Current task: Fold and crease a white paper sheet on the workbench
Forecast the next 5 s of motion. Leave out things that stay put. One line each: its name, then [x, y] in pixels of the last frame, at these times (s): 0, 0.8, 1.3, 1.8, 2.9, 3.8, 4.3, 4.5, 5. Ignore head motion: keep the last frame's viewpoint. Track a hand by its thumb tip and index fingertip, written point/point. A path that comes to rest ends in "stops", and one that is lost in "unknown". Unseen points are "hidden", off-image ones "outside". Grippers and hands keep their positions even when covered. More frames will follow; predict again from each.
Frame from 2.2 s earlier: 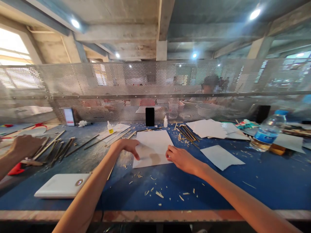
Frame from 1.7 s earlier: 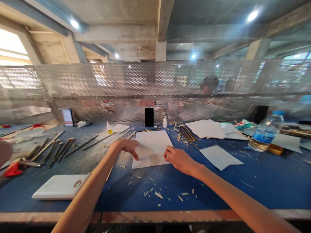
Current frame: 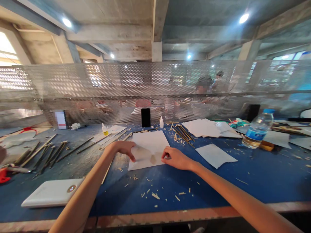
right hand: [164, 159]/[164, 158] [166, 156]/[166, 156] [167, 153]/[167, 154] stops

